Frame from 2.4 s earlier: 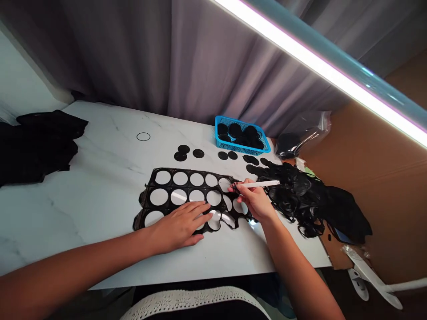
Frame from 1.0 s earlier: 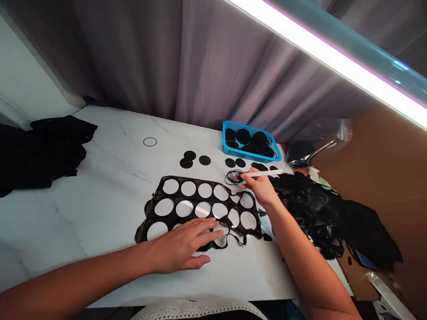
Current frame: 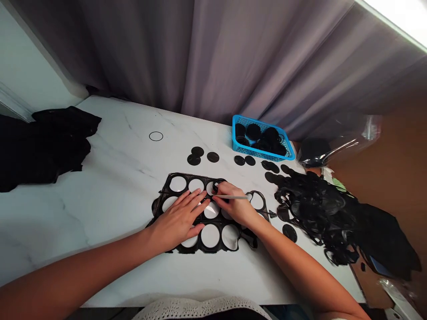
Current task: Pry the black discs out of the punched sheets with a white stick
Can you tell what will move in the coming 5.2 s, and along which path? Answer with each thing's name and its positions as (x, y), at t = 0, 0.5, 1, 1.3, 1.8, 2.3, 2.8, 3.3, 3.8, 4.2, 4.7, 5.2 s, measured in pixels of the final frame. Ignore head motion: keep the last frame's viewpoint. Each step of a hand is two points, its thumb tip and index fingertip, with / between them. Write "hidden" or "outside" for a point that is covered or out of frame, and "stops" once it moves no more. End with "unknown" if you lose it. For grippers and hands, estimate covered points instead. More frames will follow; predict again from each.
white stick: (231, 197) (264, 163) (246, 194) (236, 215) (231, 224) (236, 219) (237, 220) (227, 248) (268, 187) (264, 210) (242, 250) (233, 284)
bunch of thin black rings: (218, 187) (235, 168) (220, 194) (216, 207) (213, 208) (213, 210) (213, 211) (214, 209) (237, 185) (237, 211) (219, 233) (214, 233)
left hand: (204, 223)/(211, 203) (203, 216)/(207, 194) (199, 239)/(211, 222) (199, 242)/(210, 223) (197, 245)/(211, 224) (197, 245)/(212, 225) unknown
right hand: (213, 198)/(216, 204) (243, 164)/(250, 170) (223, 202)/(232, 205) (216, 218)/(227, 224) (214, 220)/(220, 227) (216, 217)/(222, 224) (215, 221)/(224, 228) (217, 219)/(215, 224) (246, 187)/(256, 191) (242, 215)/(252, 217) (218, 248)/(229, 256) (222, 241)/(220, 248)

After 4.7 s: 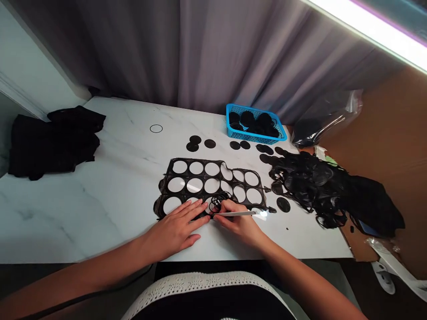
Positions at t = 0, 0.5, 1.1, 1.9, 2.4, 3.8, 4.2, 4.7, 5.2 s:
white stick: (236, 214) (230, 242) (242, 169) (216, 202) (209, 225) (208, 214) (219, 148) (209, 166) (209, 184)
bunch of thin black rings: (216, 204) (213, 205) (217, 179) (208, 193) (203, 198) (193, 188) (204, 153) (195, 166) (194, 169)
left hand: (199, 233)/(211, 218) (196, 233)/(210, 219) (205, 191)/(211, 175) (180, 236)/(191, 221) (178, 237)/(191, 222) (188, 221)/(193, 199) (190, 212)/(193, 191) (193, 202)/(192, 182) (193, 203)/(194, 182)
right hand: (216, 215)/(226, 221) (219, 210)/(218, 217) (224, 172)/(230, 174) (198, 212)/(206, 216) (195, 223)/(194, 228) (198, 192)/(198, 196) (205, 157)/(212, 159) (196, 174)/(204, 176) (202, 169)/(202, 172)

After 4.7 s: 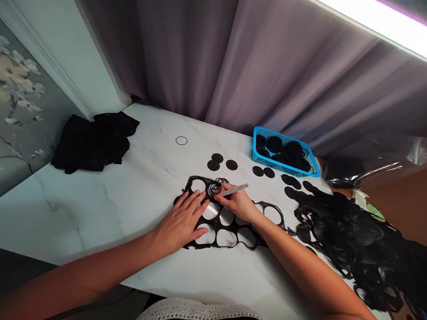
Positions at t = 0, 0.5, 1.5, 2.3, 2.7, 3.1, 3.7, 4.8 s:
white stick: (232, 190) (228, 209) (223, 180) (218, 187) (224, 182) (208, 208) (204, 241) (203, 229)
black punched sheet with empty holes: (227, 214) (226, 214) (226, 220) (226, 219) (228, 221) (232, 221) (233, 216) (234, 223)
bunch of thin black rings: (217, 187) (214, 188) (212, 180) (209, 173) (204, 186) (188, 204) (189, 203) (184, 227)
left hand: (208, 227)/(210, 203) (208, 227)/(212, 203) (192, 222)/(198, 206) (194, 224)/(200, 208) (184, 228)/(190, 212) (182, 239)/(190, 222) (181, 240)/(189, 222) (171, 262)/(182, 249)
right hand: (216, 196)/(224, 200) (223, 191)/(222, 194) (205, 188)/(215, 189) (215, 178)/(214, 182) (203, 191)/(214, 193) (192, 216)/(202, 218) (192, 222)/(192, 227) (185, 245)/(198, 243)

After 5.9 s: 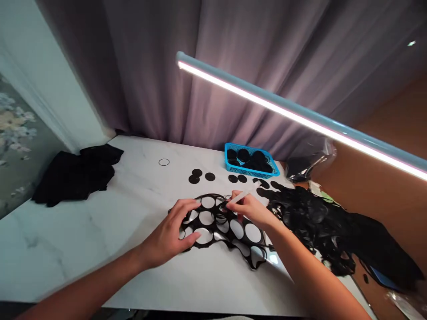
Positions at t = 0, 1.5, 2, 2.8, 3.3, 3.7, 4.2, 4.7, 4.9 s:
white stick: (238, 198) (275, 196) (274, 199) (276, 199) (277, 200) (281, 198) (268, 206) (274, 206) (360, 200)
black punched sheet with empty holes: (222, 227) (240, 216) (240, 216) (240, 216) (240, 216) (240, 216) (235, 219) (232, 223) (282, 204)
bunch of thin black rings: (223, 210) (242, 194) (247, 195) (243, 194) (238, 188) (239, 152) (232, 157) hidden hidden
left hand: (195, 231)/(201, 208) (247, 191)/(249, 184) (254, 197)/(255, 186) (248, 191)/(245, 183) (236, 180)/(246, 182) (244, 155)/(242, 153) (229, 150)/(227, 147) (198, 170)/(197, 166) (202, 177)/(202, 172)
right hand: (227, 204)/(235, 205) (260, 196)/(265, 203) (259, 199)/(263, 206) (261, 200)/(266, 206) (260, 200)/(263, 207) (261, 197)/(264, 204) (251, 209)/(256, 216) (254, 205)/(255, 210) (316, 189)/(317, 195)

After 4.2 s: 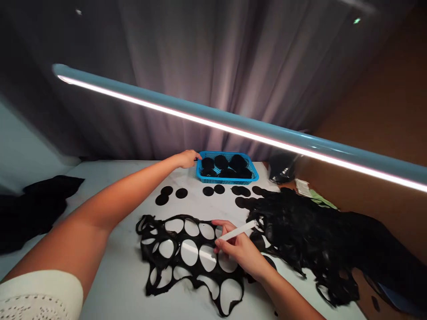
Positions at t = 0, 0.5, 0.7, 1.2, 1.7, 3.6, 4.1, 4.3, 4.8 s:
white stick: (237, 231) (240, 233) (340, 214) (242, 190) (206, 177) (298, 302) (269, 284) (260, 278) (241, 266)
black punched sheet with empty holes: (192, 260) (190, 263) (252, 226) (260, 229) stops
black disc: (162, 199) (162, 199) (164, 200) (172, 197) (182, 193) stops
black disc: (181, 193) (181, 193) (181, 193) (183, 196) (196, 199) stops
stack of black fabric sheets: (27, 222) (27, 222) (27, 222) (27, 222) (27, 222) hidden hidden hidden (115, 236)
left hand: (200, 163)/(199, 160) (166, 192)/(167, 187) (171, 199)/(173, 192) (189, 193)/(191, 189) (138, 190)/(139, 183) unknown
right hand: (215, 240)/(224, 246) (215, 236)/(221, 239) (288, 203)/(293, 209) (230, 180)/(230, 184) (207, 171)/(210, 172) (269, 251)/(294, 271) unknown

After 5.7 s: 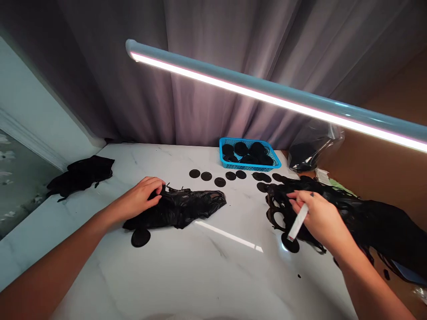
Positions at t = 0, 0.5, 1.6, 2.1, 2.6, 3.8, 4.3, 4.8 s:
white stick: (298, 222) (203, 219) (425, 285) (264, 203) (271, 191) (266, 199) (263, 200) (292, 197)
black punched sheet with mesh discs: (190, 206) (185, 208) (217, 230) (206, 236) (207, 230) (201, 229) stops
stack of black fabric sheets: (148, 213) (115, 207) hidden (117, 201) stops
left hand: (162, 197)/(157, 198) (113, 185)/(120, 184) (138, 208)/(128, 216) (185, 197)/(175, 199) (246, 233)/(246, 213) (245, 238)/(248, 216) (244, 240)/(248, 217) (242, 252)/(253, 230)
right hand: (286, 201)/(287, 206) (197, 211)/(199, 213) (328, 201)/(403, 232) (249, 195)/(265, 194) (249, 194)/(248, 198) (250, 205)/(257, 209) (247, 206)/(251, 210) (272, 197)/(272, 203)

